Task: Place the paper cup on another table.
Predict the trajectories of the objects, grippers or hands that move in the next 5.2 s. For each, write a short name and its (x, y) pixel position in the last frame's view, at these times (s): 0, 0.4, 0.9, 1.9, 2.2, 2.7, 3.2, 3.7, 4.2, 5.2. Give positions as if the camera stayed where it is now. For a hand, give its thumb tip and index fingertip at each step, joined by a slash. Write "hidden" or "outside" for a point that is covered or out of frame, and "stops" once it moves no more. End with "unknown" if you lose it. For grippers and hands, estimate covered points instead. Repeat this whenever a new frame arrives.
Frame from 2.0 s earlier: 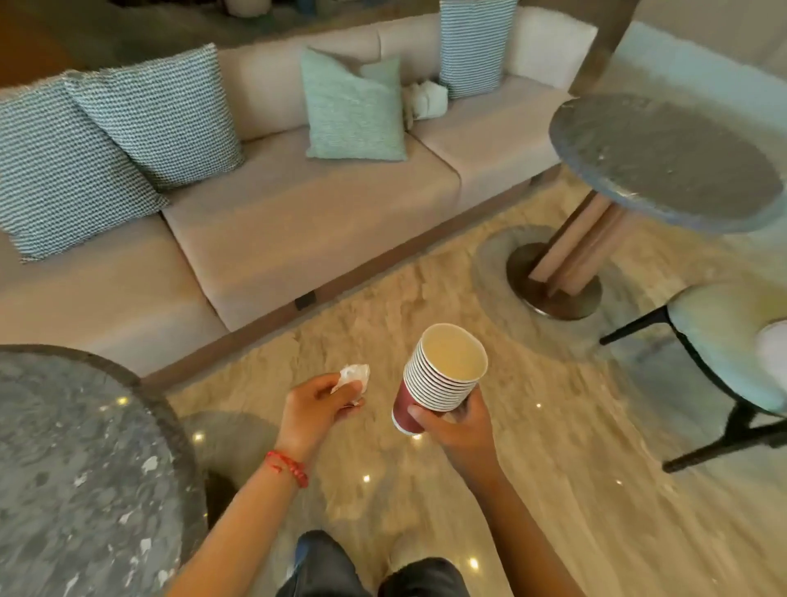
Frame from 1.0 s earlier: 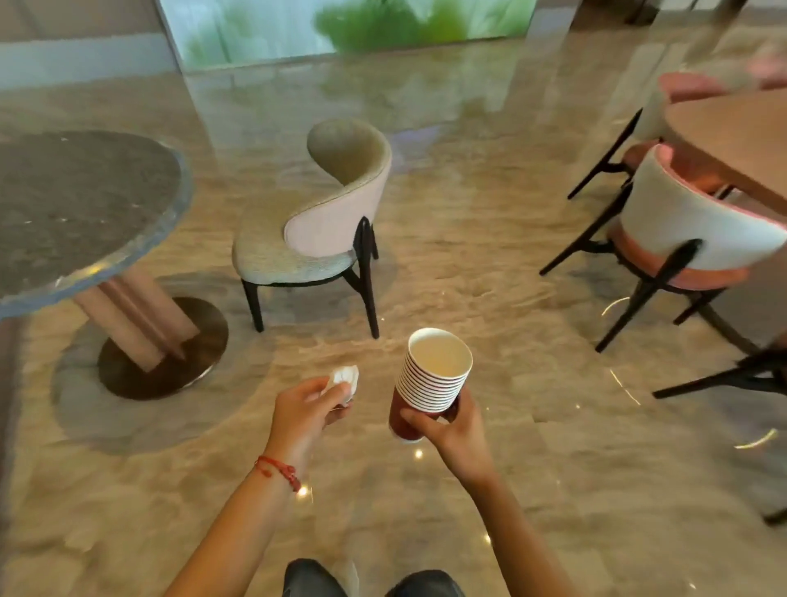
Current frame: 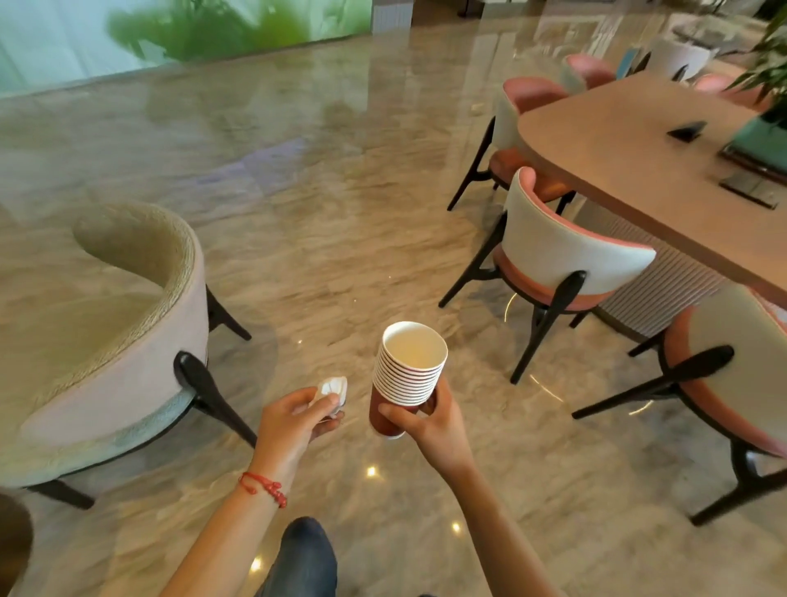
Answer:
stack of red paper cups: (406, 377) (369, 247) (373, 142) (372, 48) (383, 37) (411, 8) (426, 0) outside outside outside
crumpled white tissue: (332, 393) (314, 251) (332, 149) (342, 42) (355, 34) (387, 10) outside outside outside outside
left hand: (336, 393)/(335, 390) (317, 253)/(317, 249) (334, 154)/(334, 149) (342, 44)/(343, 43) (356, 36)/(357, 34) (388, 10)/(388, 10) outside outside outside outside
right hand: (380, 410)/(406, 369) (349, 266)/(369, 245) (356, 156)/(372, 141) (362, 52)/(373, 51) (373, 41)/(383, 40) (401, 12)/(410, 10) (417, 2)/(426, 3) outside/(442, 1) outside outside

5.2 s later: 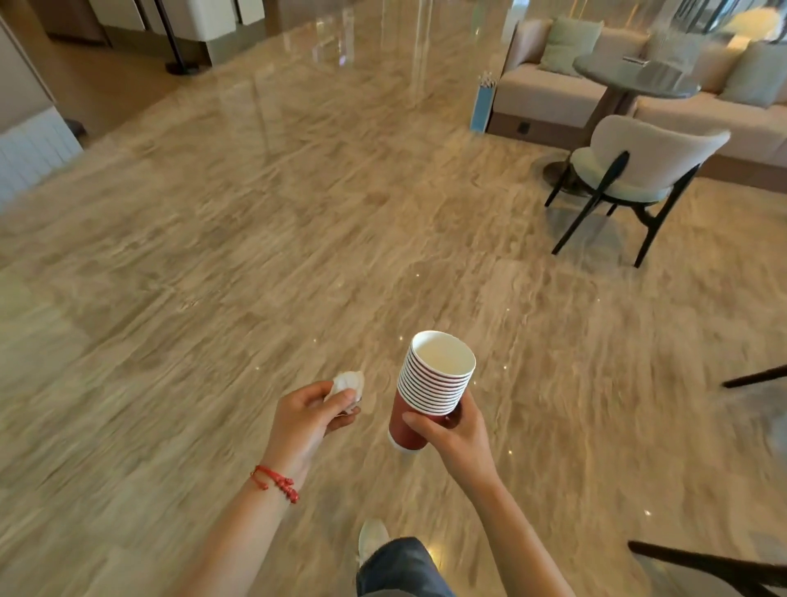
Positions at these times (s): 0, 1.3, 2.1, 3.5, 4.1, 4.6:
stack of red paper cups: (430, 388) (424, 111) (438, 43) (464, 1) outside outside
crumpled white tissue: (348, 386) (375, 98) (401, 42) (438, 4) outside outside
left hand: (352, 391)/(354, 388) (377, 102)/(378, 97) (402, 44)/(403, 42) (439, 5)/(439, 4) outside outside
right hand: (405, 418)/(426, 382) (410, 119)/(421, 114) (428, 48)/(437, 46) (457, 5)/(462, 1) outside outside

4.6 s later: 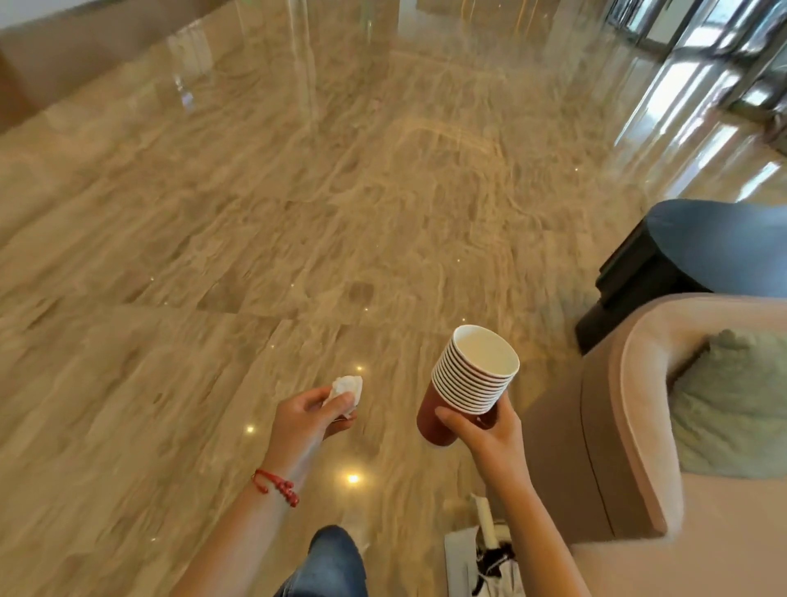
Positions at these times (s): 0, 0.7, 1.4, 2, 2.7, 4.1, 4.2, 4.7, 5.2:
stack of red paper cups: (467, 383) (461, 165) (448, 74) (456, 39) (452, 13) outside outside outside outside
crumpled white tissue: (347, 391) (394, 169) (404, 78) (421, 41) (421, 15) outside outside outside outside
left hand: (351, 396)/(348, 389) (397, 170)/(396, 169) (405, 79)/(405, 79) (422, 42)/(422, 40) (423, 15)/(421, 16) outside outside outside outside
right hand: (436, 416)/(461, 378) (443, 180)/(458, 165) (436, 83)/(446, 75) (447, 46)/(455, 40) (444, 16)/(451, 14) outside outside outside outside

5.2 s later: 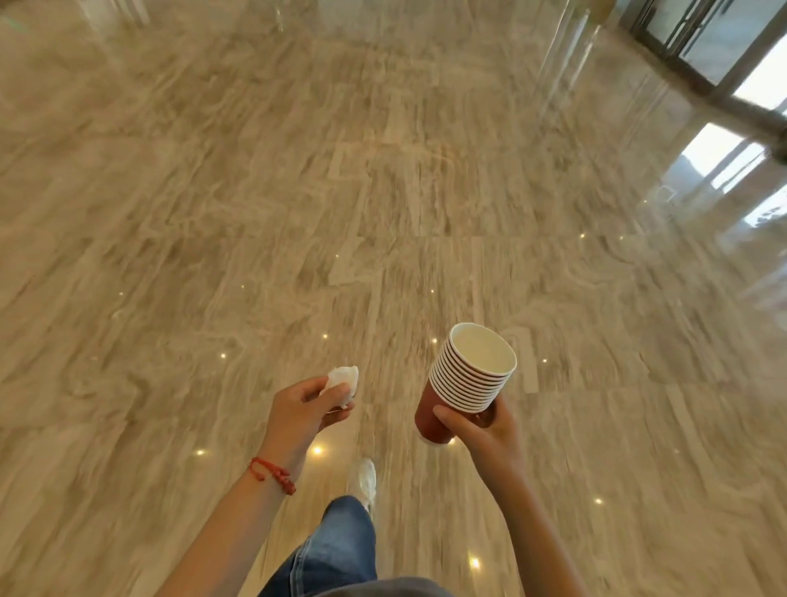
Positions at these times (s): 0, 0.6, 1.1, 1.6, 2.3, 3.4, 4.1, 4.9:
stack of red paper cups: (465, 380) (462, 164) (462, 76) (454, 16) outside outside outside outside
crumpled white tissue: (343, 382) (391, 161) (407, 75) (410, 15) outside outside outside outside
left hand: (347, 387)/(347, 382) (394, 161)/(394, 161) (409, 77)/(410, 76) (412, 15)/(412, 17) outside outside outside outside
right hand: (435, 415)/(457, 379) (443, 177)/(457, 166) (448, 87)/(458, 77) (442, 26)/(451, 16) outside outside outside outside

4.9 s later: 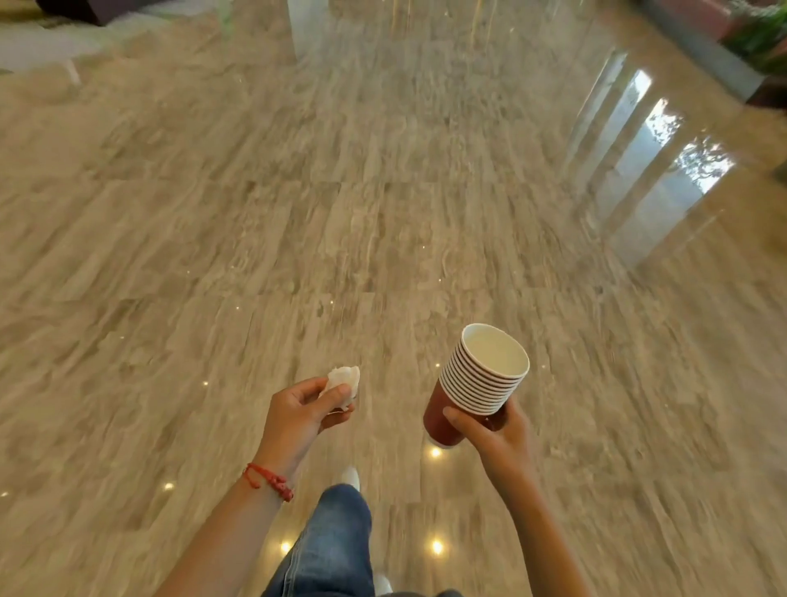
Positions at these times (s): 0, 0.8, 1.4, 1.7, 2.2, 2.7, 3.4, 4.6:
stack of red paper cups: (476, 383) (462, 129) (478, 58) (485, 31) (494, 12) outside outside outside
crumpled white tissue: (343, 383) (401, 124) (433, 56) (444, 30) (459, 9) outside outside outside
left hand: (348, 387)/(348, 381) (404, 124)/(403, 126) (435, 56)/(435, 58) (445, 30)/(445, 31) (460, 9)/(460, 9) outside outside outside
right hand: (443, 414)/(465, 381) (445, 143)/(457, 129) (467, 68)/(475, 59) (474, 40)/(482, 32) (485, 19)/(492, 13) outside outside outside

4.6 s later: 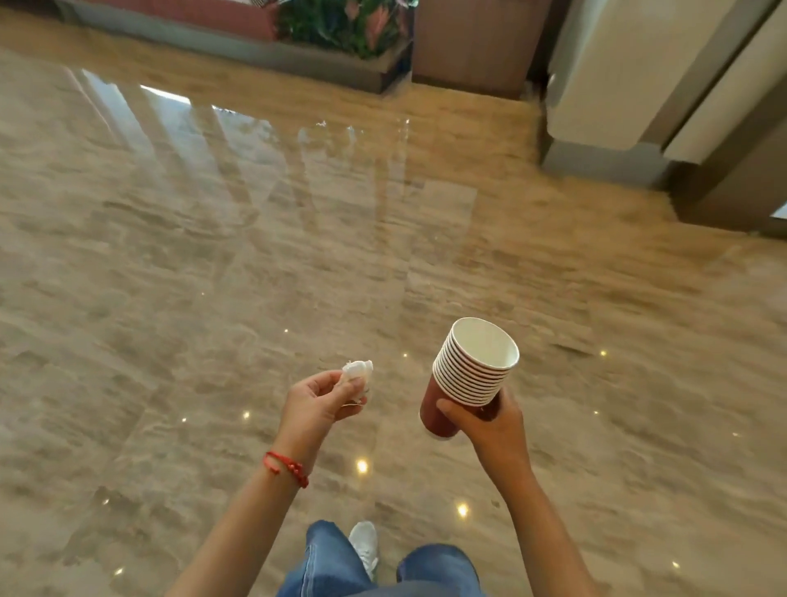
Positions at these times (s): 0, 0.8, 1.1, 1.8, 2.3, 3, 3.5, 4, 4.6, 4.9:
stack of red paper cups: (467, 375) (509, 199) (508, 144) (514, 37) outside outside outside outside outside outside
crumpled white tissue: (358, 375) (435, 186) (447, 132) (466, 24) outside outside outside outside outside outside
left hand: (361, 381)/(363, 375) (437, 191)/(440, 185) (448, 134)/(452, 131) (467, 27)/(469, 23) outside outside outside outside outside outside
right hand: (437, 407)/(463, 378) (486, 217)/(505, 201) (489, 159)/(505, 147) (499, 48)/(511, 39) (529, 3)/outside outside outside outside outside outside

